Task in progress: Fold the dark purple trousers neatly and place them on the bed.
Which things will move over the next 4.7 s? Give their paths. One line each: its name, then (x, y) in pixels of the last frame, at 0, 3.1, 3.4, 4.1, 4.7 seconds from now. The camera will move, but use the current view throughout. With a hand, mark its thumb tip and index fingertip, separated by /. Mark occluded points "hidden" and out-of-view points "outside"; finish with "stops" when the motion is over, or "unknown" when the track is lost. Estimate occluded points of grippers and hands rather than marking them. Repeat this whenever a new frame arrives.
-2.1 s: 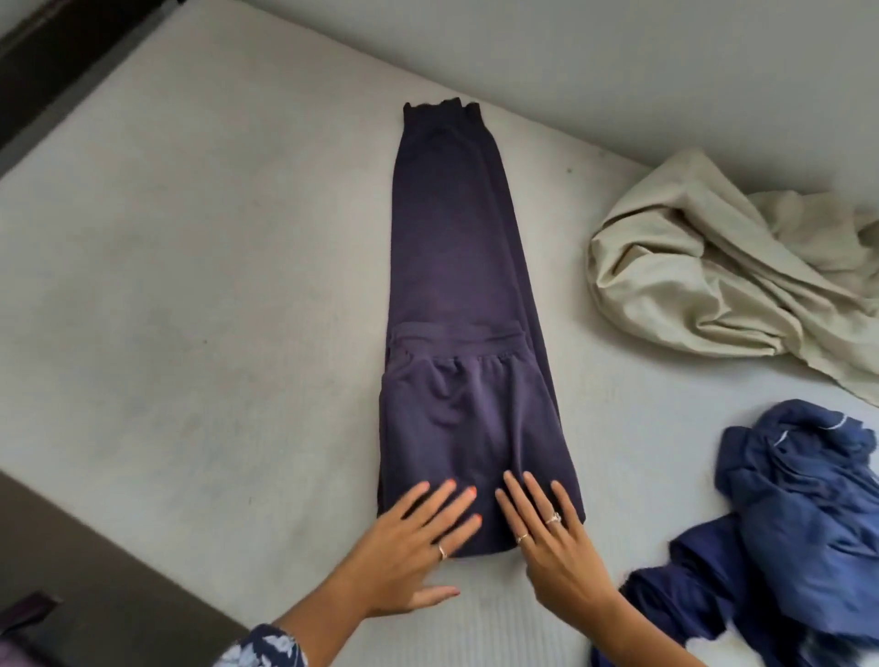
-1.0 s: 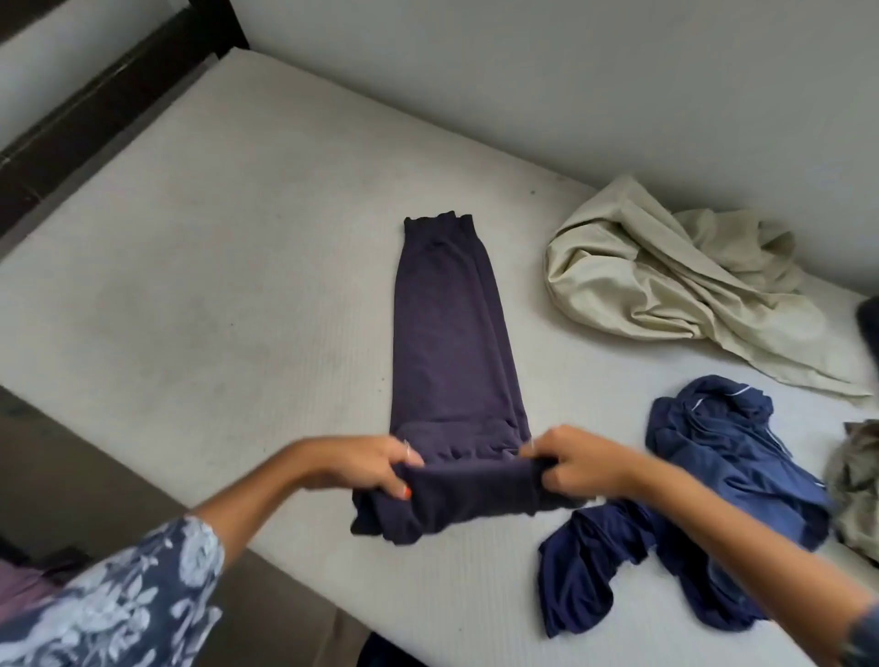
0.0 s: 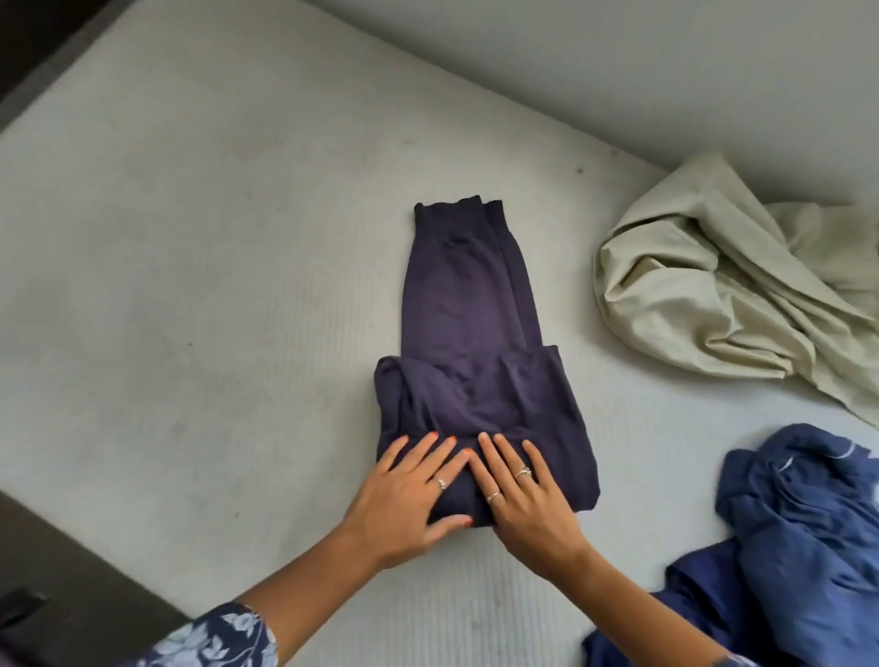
dark purple trousers: (478, 378) outside outside outside outside

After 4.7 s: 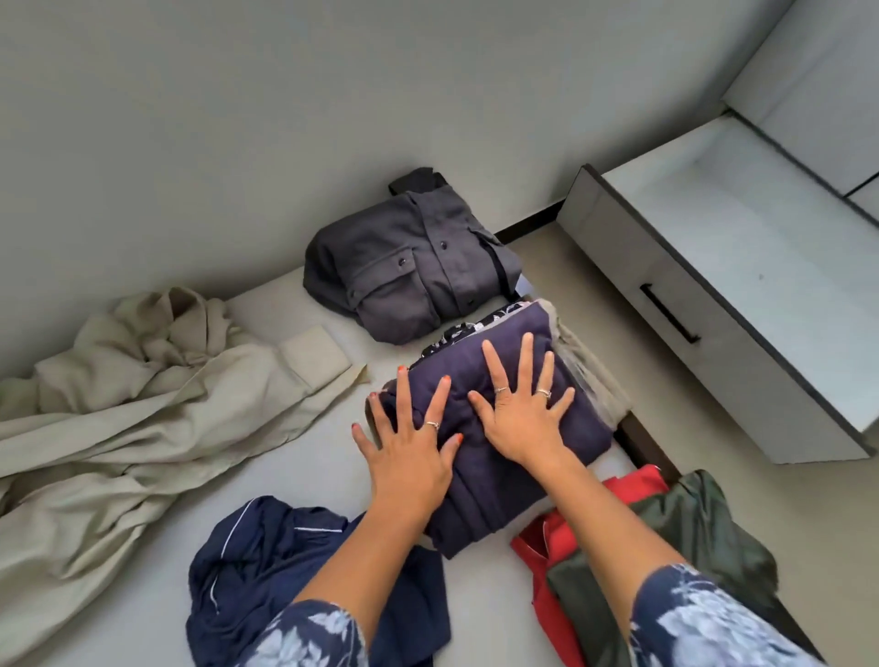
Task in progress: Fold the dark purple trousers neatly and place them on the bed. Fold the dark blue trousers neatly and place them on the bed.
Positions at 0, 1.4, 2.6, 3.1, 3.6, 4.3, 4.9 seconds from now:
dark purple trousers: (483, 433) (477, 481) stops
blue trousers with white piping: (268, 571) (328, 599) hidden hidden hidden hidden hidden
left hand: (458, 430)/(440, 375) outside unknown
right hand: (468, 393)/(493, 342) (284, 625)/(319, 527) unknown

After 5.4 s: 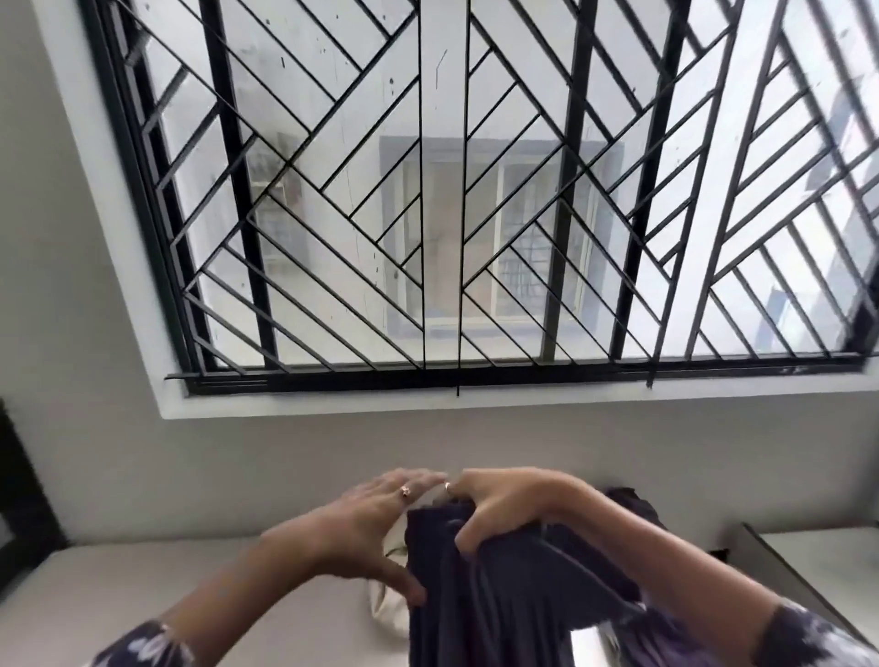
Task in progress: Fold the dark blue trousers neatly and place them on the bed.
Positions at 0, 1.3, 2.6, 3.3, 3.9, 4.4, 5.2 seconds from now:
blue trousers with white piping: (494, 591) (345, 563) (433, 592) (403, 601) (293, 652) (233, 480) outside
left hand: (438, 603)/(444, 476) (315, 443)/(384, 425) (419, 458)/(434, 462) (387, 458)/(332, 440) (246, 522)/(244, 491) (187, 452)/(186, 419) outside
right hand: (458, 553)/(446, 538) (459, 431)/(449, 427) (434, 464)/(418, 452) (442, 476)/(402, 434) (345, 496)/(339, 487) (290, 433)/(285, 416) outside

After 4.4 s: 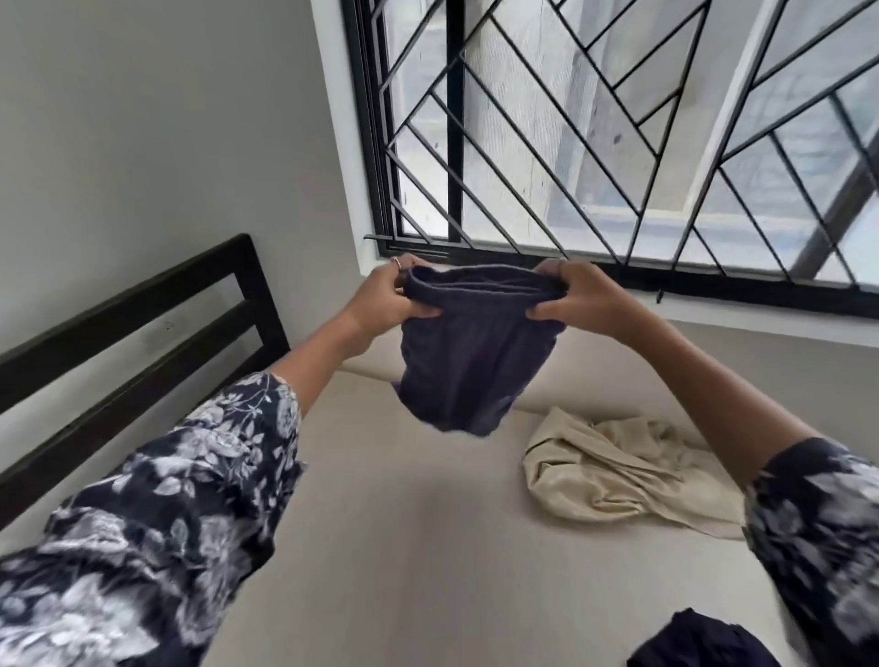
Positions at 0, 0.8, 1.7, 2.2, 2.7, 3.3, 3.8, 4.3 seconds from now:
blue trousers with white piping: (474, 351) (493, 608) (481, 566) (477, 566) (489, 582) (510, 632) (495, 594) (494, 596)
left hand: (437, 314)/(436, 280) outside (456, 577)/(439, 566) (454, 654)/(445, 665) outside/(456, 614) outside (455, 572)/(425, 593) (461, 645)/(444, 661)
right hand: (532, 315)/(527, 295) outside (510, 564)/(506, 551) (512, 651)/(523, 638) (539, 644)/(544, 651) outside (536, 573)/(554, 578) (540, 626)/(554, 635)

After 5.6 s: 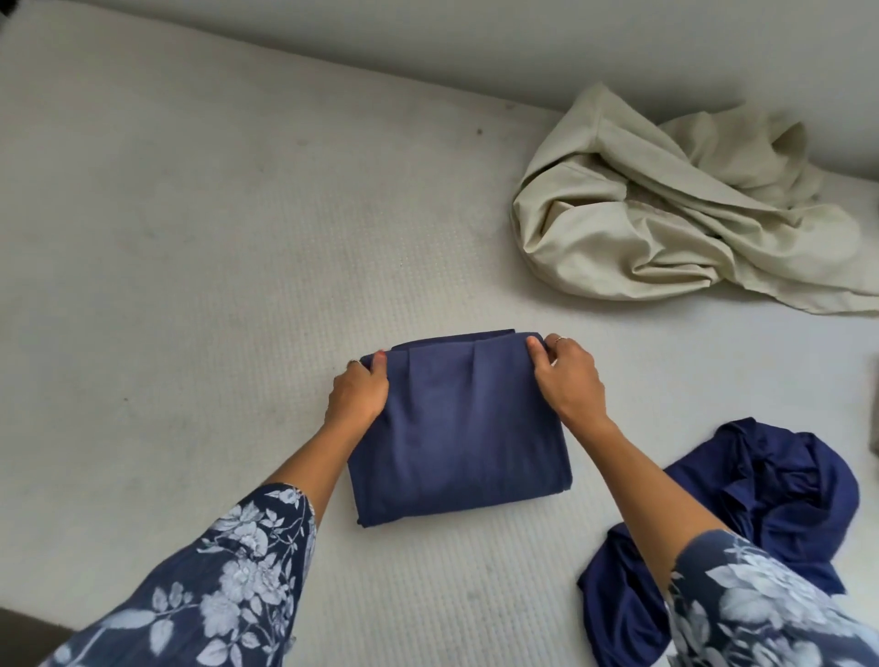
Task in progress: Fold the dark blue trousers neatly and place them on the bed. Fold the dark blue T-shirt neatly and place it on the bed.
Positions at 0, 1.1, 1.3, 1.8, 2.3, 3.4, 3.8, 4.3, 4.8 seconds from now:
blue trousers with white piping: (460, 426) (506, 491) (682, 573) outside outside outside outside outside outside
dark navy T-shirt: (749, 502) (749, 502) (749, 502) (749, 502) (749, 502) (749, 502) (749, 502) (749, 502) (699, 503)
left hand: (376, 352)/(367, 377) (413, 455)/(436, 489) (510, 497)/(510, 487) outside/(821, 501) outside outside outside (777, 439)/(759, 378) (697, 527)/(673, 460)
right hand: (535, 337)/(542, 365) (526, 449)/(512, 449) (693, 509)/(642, 505) outside outside outside outside outside (728, 564)/(764, 531)

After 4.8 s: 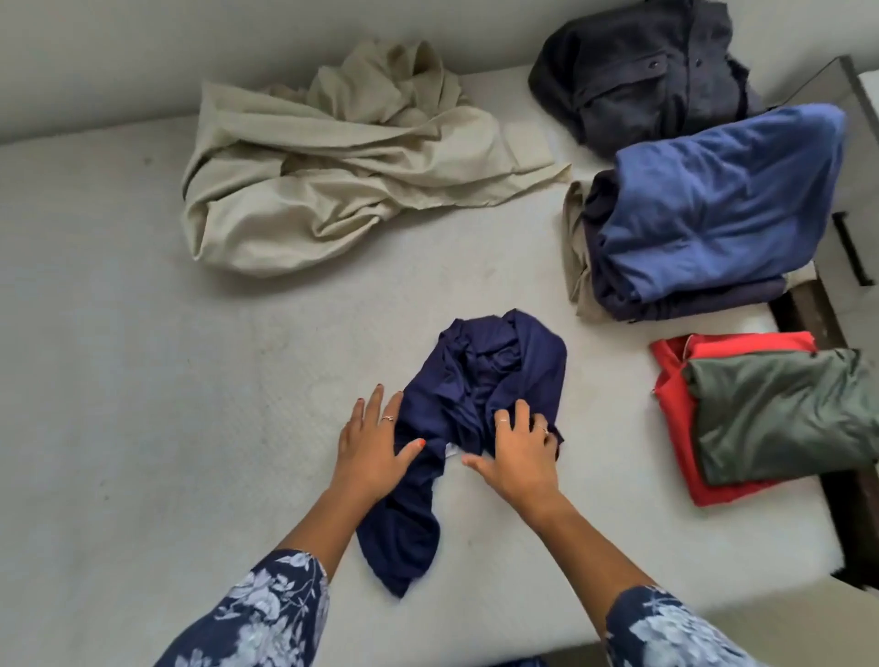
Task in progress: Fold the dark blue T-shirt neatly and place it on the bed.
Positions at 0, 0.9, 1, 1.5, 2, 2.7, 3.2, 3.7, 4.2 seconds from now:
dark navy T-shirt: (467, 406) (291, 431) (251, 347) hidden hidden hidden hidden hidden hidden
left hand: (419, 434)/(394, 385) (7, 488)/(75, 355) outside unknown

